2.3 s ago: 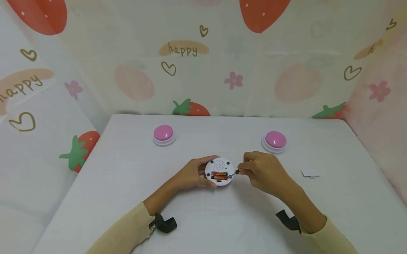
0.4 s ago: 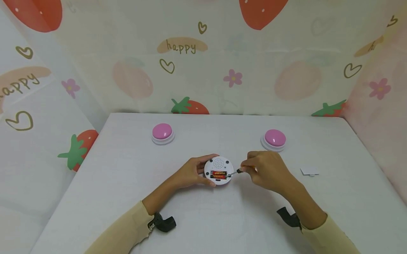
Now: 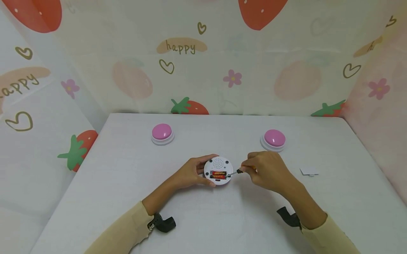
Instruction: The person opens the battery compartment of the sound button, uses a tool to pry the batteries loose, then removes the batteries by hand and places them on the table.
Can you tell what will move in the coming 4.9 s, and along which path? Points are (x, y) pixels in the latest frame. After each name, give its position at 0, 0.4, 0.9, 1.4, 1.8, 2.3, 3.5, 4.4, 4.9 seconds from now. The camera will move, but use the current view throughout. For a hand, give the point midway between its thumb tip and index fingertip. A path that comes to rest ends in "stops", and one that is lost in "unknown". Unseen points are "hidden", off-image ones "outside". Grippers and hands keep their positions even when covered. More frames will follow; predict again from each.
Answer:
yellow-handled screwdriver: (244, 170) (243, 169) (244, 168) (243, 170) (233, 184) (221, 196) (220, 204) (220, 209) (220, 209)
right hand: (237, 166) (237, 166) (237, 166) (236, 167) (227, 180) (219, 193) (218, 202) (218, 204) (219, 197)

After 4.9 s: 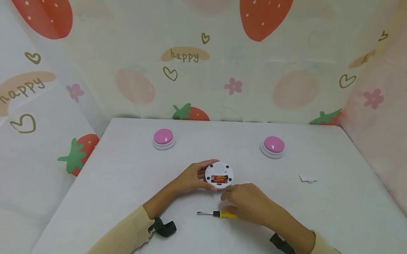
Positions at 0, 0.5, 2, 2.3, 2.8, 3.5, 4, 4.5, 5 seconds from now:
orange and black battery: (221, 177) (221, 177) (223, 177) (227, 174) (246, 171) (267, 165) (270, 164) stops
right hand: (220, 202) (225, 176) (224, 173) (227, 172) (246, 168) (266, 163) stops

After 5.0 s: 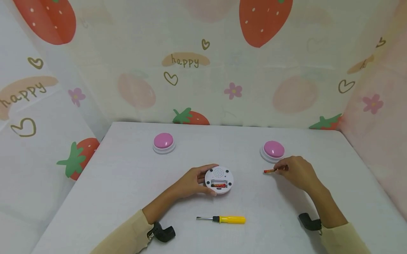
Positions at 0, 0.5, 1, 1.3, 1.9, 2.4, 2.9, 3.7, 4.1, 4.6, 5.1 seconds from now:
right hand: (268, 168) (269, 169) (272, 169) (273, 171) (274, 172) (273, 172) (271, 171) (258, 173) (251, 176) (244, 178) (231, 179)

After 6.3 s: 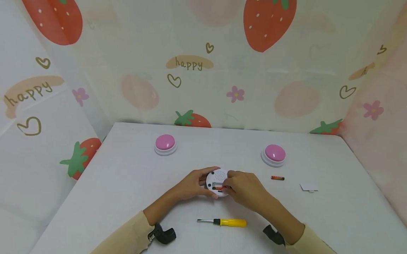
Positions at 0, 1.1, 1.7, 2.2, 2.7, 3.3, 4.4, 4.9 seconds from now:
orange and black battery: (220, 188) (224, 188) (234, 188) (242, 189) (252, 190) (266, 190) (281, 186) (280, 184)
right hand: (220, 186) (223, 186) (231, 186) (239, 187) (249, 189) (262, 188) (277, 184) (276, 182)

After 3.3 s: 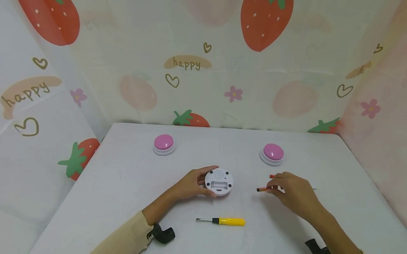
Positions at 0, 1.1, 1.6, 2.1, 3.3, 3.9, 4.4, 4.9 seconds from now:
orange and black battery: (264, 189) (279, 185) (279, 183) (278, 183) (279, 184) hidden hidden (279, 185)
right hand: (261, 187) (275, 183) (274, 181) (274, 181) (273, 182) (265, 180) (240, 176) (226, 178)

